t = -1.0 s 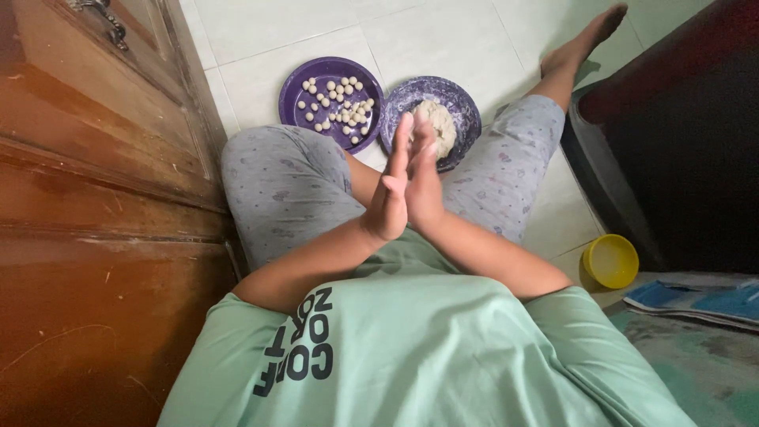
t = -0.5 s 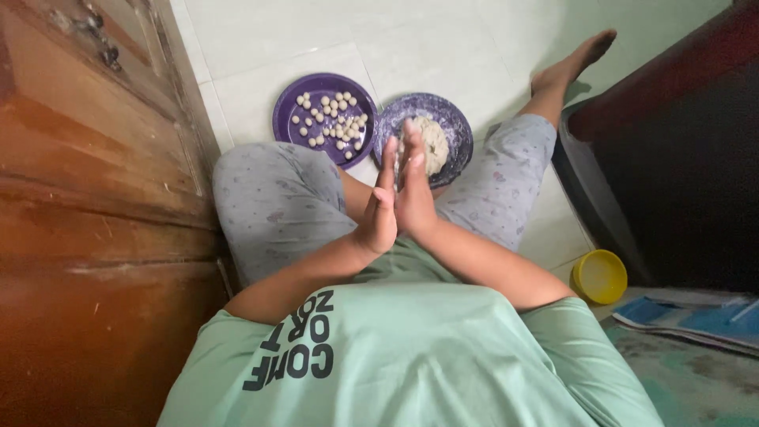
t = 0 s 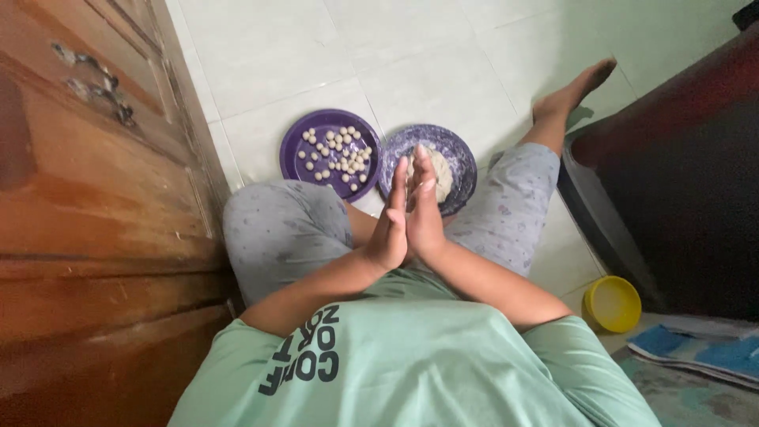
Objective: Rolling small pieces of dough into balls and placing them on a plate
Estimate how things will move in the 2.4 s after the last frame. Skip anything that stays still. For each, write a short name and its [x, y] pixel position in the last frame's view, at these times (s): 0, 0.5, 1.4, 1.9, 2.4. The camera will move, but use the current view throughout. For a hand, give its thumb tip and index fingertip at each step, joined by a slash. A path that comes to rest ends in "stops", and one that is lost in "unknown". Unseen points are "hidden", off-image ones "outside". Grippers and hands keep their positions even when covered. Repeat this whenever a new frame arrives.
left hand: [389, 212]/[403, 163] [387, 186]/[400, 148] [380, 165]/[395, 131] [379, 170]/[392, 133] [376, 166]/[389, 130]
right hand: [431, 184]/[423, 153] [429, 167]/[422, 137] [432, 155]/[429, 129] [429, 160]/[425, 134] [410, 172]/[399, 151]

